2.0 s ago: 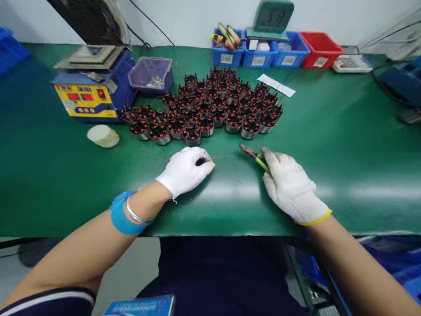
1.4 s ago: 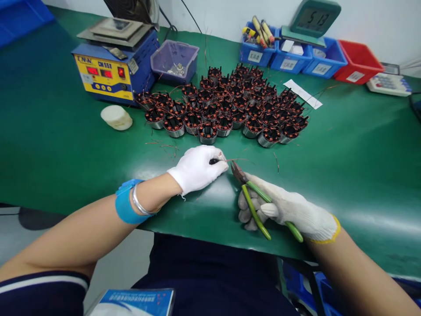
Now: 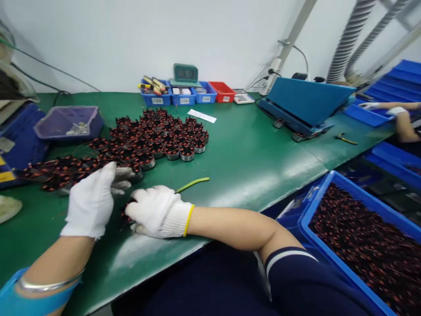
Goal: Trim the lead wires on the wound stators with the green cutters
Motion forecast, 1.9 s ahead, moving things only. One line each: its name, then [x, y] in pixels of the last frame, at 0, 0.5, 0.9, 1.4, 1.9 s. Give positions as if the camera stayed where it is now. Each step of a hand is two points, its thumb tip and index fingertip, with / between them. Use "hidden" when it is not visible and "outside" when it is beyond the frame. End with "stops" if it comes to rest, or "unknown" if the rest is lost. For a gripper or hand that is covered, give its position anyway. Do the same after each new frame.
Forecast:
copper-wound stator: [130, 213] [261, 142] [277, 123] stops
left hand: [116, 164]/[129, 170] [150, 178]/[149, 179] [156, 178]/[153, 181] [163, 181]/[160, 184] [141, 175]/[144, 175]
right hand: [126, 231]/[133, 214] [252, 147]/[262, 137] [255, 128]/[268, 122] [233, 144]/[236, 133] [191, 225]/[180, 184]

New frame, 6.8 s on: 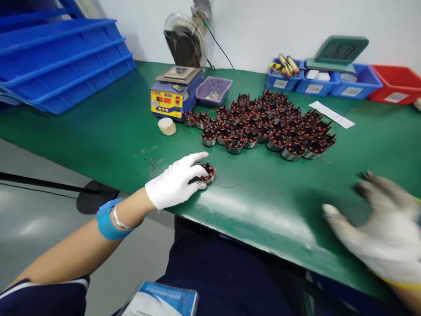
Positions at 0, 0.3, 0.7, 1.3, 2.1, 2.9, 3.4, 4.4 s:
copper-wound stator: [207, 174] [253, 189] [263, 186] [261, 186] [263, 186] [260, 188] [262, 188] [252, 186]
left hand: [202, 179]/[205, 175] [244, 175]/[234, 161] [274, 198]/[267, 157] [254, 184]/[245, 183] [275, 197]/[262, 160] [254, 197]/[264, 156] [255, 198]/[269, 158] [251, 192]/[259, 179]

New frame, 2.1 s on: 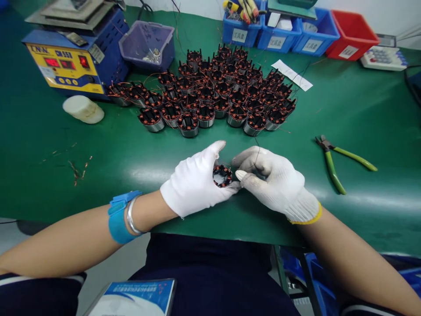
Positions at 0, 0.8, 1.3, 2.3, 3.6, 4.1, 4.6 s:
copper-wound stator: [222, 176] [221, 177] [223, 178] [214, 175] [216, 174] [214, 177] [216, 178]
left hand: [237, 185]/[221, 142] [216, 188]/[223, 137] [217, 189]/[229, 139] [212, 184]/[220, 166] [218, 177]/[221, 170] [214, 180]/[221, 173] [215, 181]/[220, 178]
right hand: [240, 174]/[243, 180] [239, 166]/[230, 143] [236, 163]/[229, 137] [231, 179]/[225, 173] [235, 164]/[231, 160] [232, 182]/[227, 182] [228, 173]/[228, 161]

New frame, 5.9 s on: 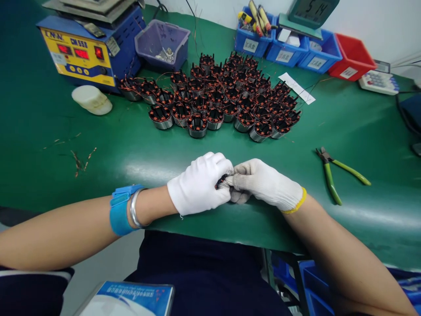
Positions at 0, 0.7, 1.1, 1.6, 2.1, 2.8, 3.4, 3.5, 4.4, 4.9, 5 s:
green-handled cutters: [333, 168] [333, 168] [333, 168] [333, 168] [333, 168] [333, 168] [333, 168] [333, 168] [328, 177] [295, 193] [266, 204]
copper-wound stator: [222, 183] [242, 174] [301, 165] [273, 162] [255, 175] [231, 193] [218, 167] [221, 174] [207, 171] stops
left hand: [223, 182]/[227, 178] [229, 149]/[225, 157] [228, 185]/[236, 162] [240, 162]/[245, 168] [236, 213]/[233, 196] [241, 191]/[239, 171] [233, 180]/[229, 157] [229, 185]/[227, 164] [219, 170]/[216, 172] [221, 169]/[218, 174] [221, 169]/[219, 174]
right hand: [219, 184]/[231, 190] [234, 178]/[234, 185] [261, 174]/[257, 181] [255, 177]/[254, 185] [253, 179]/[254, 184] [236, 189]/[240, 196] [242, 178]/[240, 152] [238, 177]/[231, 174] [320, 184]/[339, 172] [283, 207]/[280, 169] [268, 228]/[251, 181]

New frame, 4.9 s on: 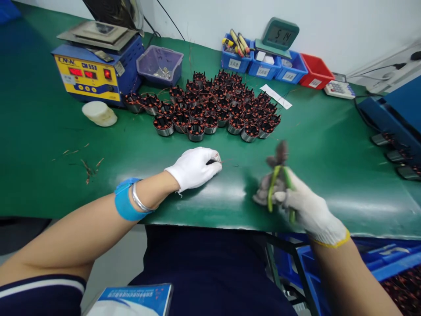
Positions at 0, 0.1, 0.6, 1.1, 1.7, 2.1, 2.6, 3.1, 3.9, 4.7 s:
green-handled cutters: [280, 177] [259, 186] [239, 190] [263, 181] [294, 175] stops
copper-wound stator: [211, 162] [211, 163] [211, 165] [201, 171] [229, 144] [290, 142] [356, 157] stops
copper-wound stator: [196, 131] [196, 131] [196, 131] [196, 131] [196, 131] [195, 132] [195, 131] [214, 147] [222, 168] [223, 171]
left hand: [219, 166]/[217, 171] [220, 166]/[218, 171] [219, 167]/[218, 171] [203, 184]/[197, 170] [219, 160]/[218, 140] [203, 137]/[194, 125] [203, 133]/[196, 129] [222, 156]/[214, 149] [229, 178]/[228, 149] [225, 178]/[223, 162]
right hand: [273, 191]/[268, 163] [263, 206]/[246, 174] [237, 203]/[226, 182] [257, 193]/[255, 170] [225, 158]/[226, 149] [285, 142]/[289, 147] [227, 192]/[243, 159] [226, 148]/[223, 136] [228, 166]/[233, 167] [231, 184]/[234, 189]

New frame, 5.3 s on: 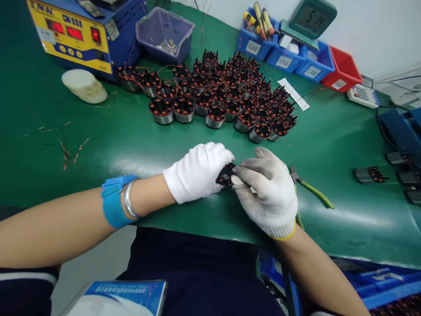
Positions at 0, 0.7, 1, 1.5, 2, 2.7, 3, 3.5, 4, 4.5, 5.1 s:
copper-wound stator: [227, 176] [224, 169] [223, 168] [222, 165] [221, 164] [223, 171] [224, 172] [220, 170] stops
left hand: [228, 174]/[226, 162] [228, 178]/[226, 154] [226, 181]/[232, 138] [237, 176]/[226, 137] [234, 176]/[224, 135] [233, 185]/[219, 121] [232, 187]/[222, 123] [227, 180]/[227, 130] [217, 180]/[225, 161] [223, 184]/[224, 159] [224, 181]/[223, 164]
right hand: [237, 182]/[235, 172] [233, 174]/[239, 155] [248, 164]/[247, 168] [237, 166]/[236, 168] [230, 156]/[230, 140] [229, 158]/[227, 134] [230, 160]/[227, 138] [242, 165]/[236, 145] [245, 167]/[238, 145] [276, 152]/[277, 133] [228, 181]/[230, 171]

